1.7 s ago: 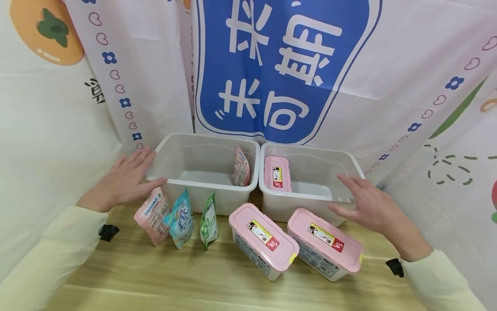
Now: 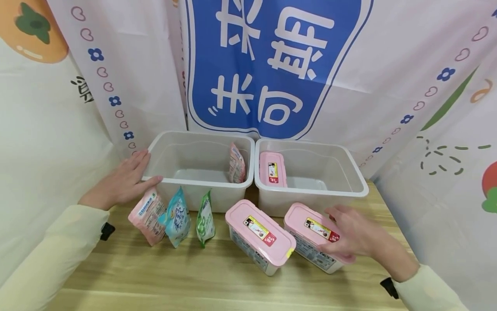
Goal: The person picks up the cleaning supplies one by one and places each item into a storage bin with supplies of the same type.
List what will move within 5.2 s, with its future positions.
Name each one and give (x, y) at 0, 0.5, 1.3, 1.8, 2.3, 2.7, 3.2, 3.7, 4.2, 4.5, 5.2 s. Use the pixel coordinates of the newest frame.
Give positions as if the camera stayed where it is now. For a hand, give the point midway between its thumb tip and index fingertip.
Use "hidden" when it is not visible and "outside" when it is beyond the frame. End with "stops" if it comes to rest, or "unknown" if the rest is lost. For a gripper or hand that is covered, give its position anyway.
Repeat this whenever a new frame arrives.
white tub with pink lid: (319, 238) (319, 238) (320, 239) (324, 239) (328, 238) (331, 234) (335, 225) (341, 215) (342, 200) (339, 189) (332, 164)
right hand: (313, 232) (309, 234) (310, 233) (315, 233) (320, 231) (323, 229) (325, 218) (330, 204) (331, 187) (330, 175) (324, 154)

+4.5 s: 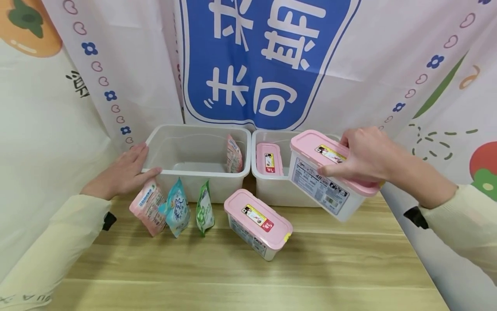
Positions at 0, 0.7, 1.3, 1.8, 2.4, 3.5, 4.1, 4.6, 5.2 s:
white tub with pink lid: (332, 174) (325, 150) (322, 137) (319, 134) (313, 136) (305, 148) (302, 152) (300, 155) (299, 157)
right hand: (323, 161) (317, 141) (313, 126) (308, 121) (303, 121) (296, 135) (292, 146) (291, 153) (290, 155)

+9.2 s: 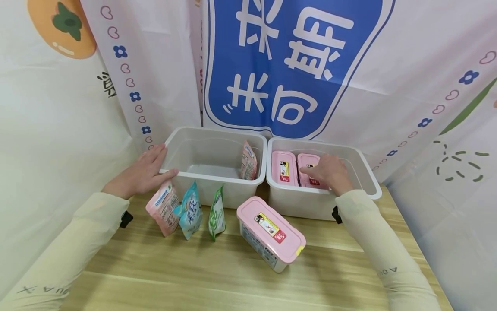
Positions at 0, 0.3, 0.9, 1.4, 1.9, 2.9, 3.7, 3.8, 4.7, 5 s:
right hand: (303, 174) (305, 170) (301, 173) (293, 181) (284, 196) (275, 230) (265, 233) stops

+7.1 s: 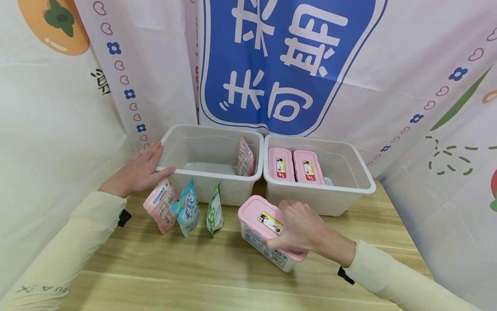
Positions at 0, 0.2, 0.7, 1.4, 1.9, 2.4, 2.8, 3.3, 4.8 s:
white tub with pink lid: (273, 233) (275, 234) (282, 234) (300, 229) (311, 220) (321, 205) (326, 192) (330, 183) (357, 158)
right hand: (268, 229) (269, 228) (276, 228) (291, 223) (302, 211) (311, 196) (317, 184) (321, 174) (351, 147)

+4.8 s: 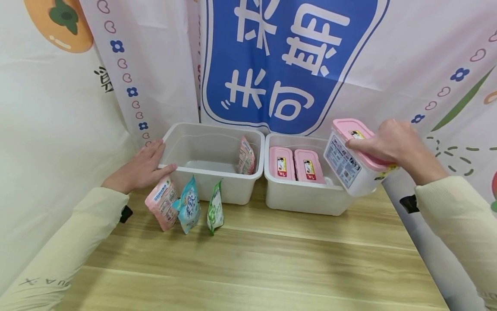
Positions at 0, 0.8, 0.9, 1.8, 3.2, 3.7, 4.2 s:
white tub with pink lid: (357, 157) (355, 148) (355, 148) (350, 156) (340, 164) (339, 166) (339, 168)
right hand: (352, 147) (349, 138) (348, 138) (341, 149) (331, 162) (330, 165) (327, 168)

